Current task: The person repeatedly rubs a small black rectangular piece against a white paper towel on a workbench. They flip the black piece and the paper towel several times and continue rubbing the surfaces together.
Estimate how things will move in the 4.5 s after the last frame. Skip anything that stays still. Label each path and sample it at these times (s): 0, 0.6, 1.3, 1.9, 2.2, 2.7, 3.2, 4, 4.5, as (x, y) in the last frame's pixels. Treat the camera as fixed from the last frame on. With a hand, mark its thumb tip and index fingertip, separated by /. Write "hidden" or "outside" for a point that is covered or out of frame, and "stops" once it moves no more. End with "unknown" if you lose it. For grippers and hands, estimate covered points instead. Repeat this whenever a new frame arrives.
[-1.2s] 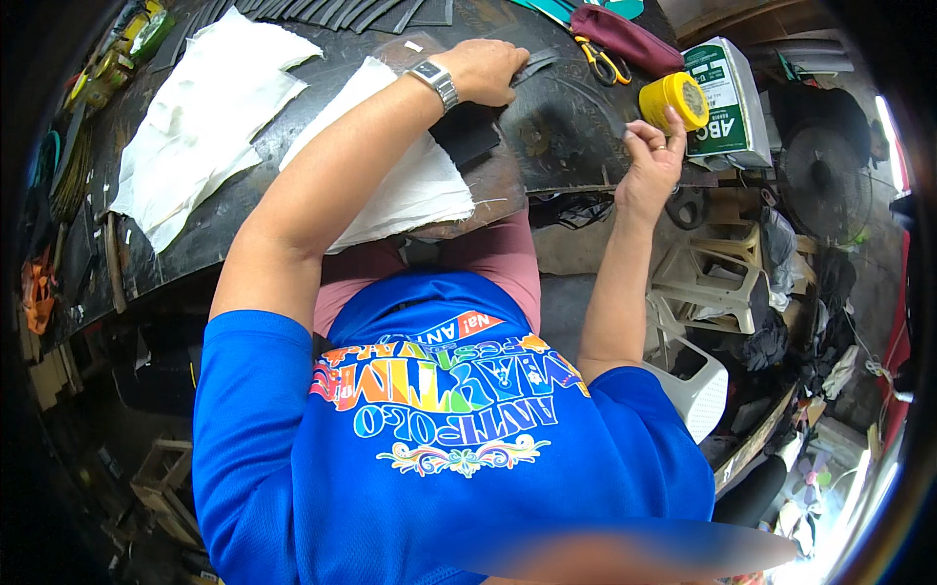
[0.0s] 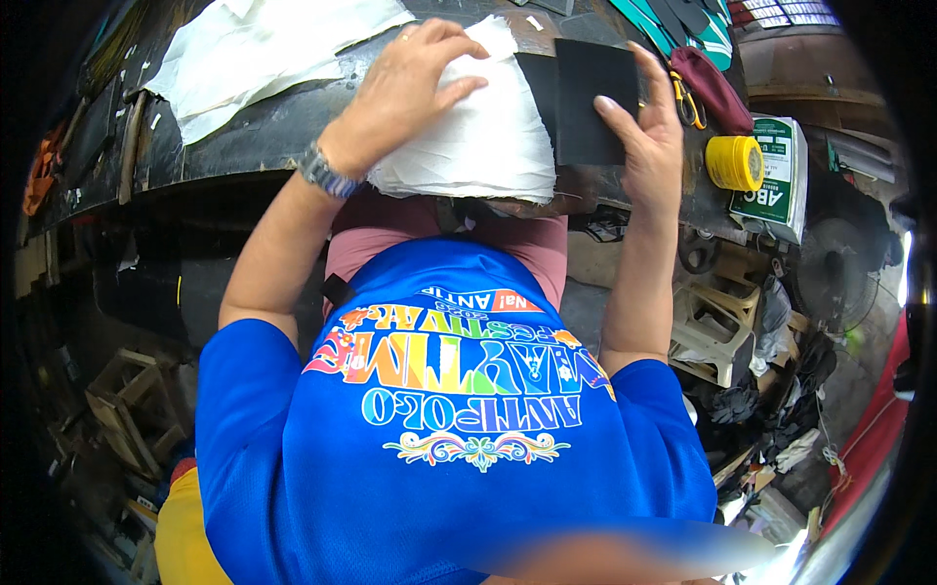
black rectangular piece: (596, 102) (534, 162) (590, 137) (574, 116) (574, 118) (574, 118) (573, 107) (564, 110) (574, 69)
left hand: (479, 75)/(487, 47) (498, 53)/(500, 43) (510, 36)/(516, 21) (504, 4)/(502, 2) (501, 97)/(516, 70) (515, 115)/(528, 69) (521, 151)/(527, 65) (513, 172)/(525, 62) (518, 179)/(513, 45)
right hand: (598, 100)/(632, 45) (534, 160)/(544, 84) (582, 129)/(604, 73) (559, 102)/(581, 44) (557, 102)/(577, 44) (558, 102)/(582, 48) (568, 103)/(592, 37) (558, 100)/(580, 38) (579, 43)/(596, 7)

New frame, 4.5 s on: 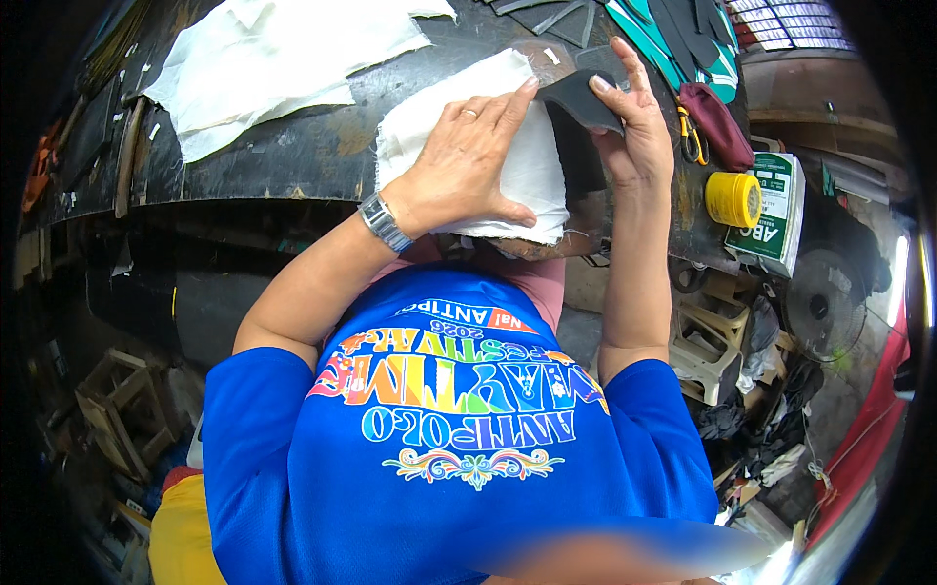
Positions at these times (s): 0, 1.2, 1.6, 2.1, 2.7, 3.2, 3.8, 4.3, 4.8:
black rectangular piece: (583, 99) (571, 142) (573, 138) (573, 137) (571, 138) (709, 124) (670, 165) (638, 197) (638, 197)
left hand: (525, 216)/(531, 82) (519, 157)/(533, 102) (517, 168)/(537, 101) (520, 192)/(531, 96) (521, 186)/(536, 79) (522, 180)/(529, 78) (498, 59)/(498, 46) (495, 60)/(490, 50) (521, 54)/(514, 18)
right hand: (597, 84)/(615, 44) (573, 136)/(590, 89) (573, 136)/(594, 84) (573, 140)/(600, 79) (577, 139)/(599, 86) (714, 145)/(724, 97) (589, 173)/(646, 129) (527, 136)/(582, 81) (529, 142)/(553, 96)

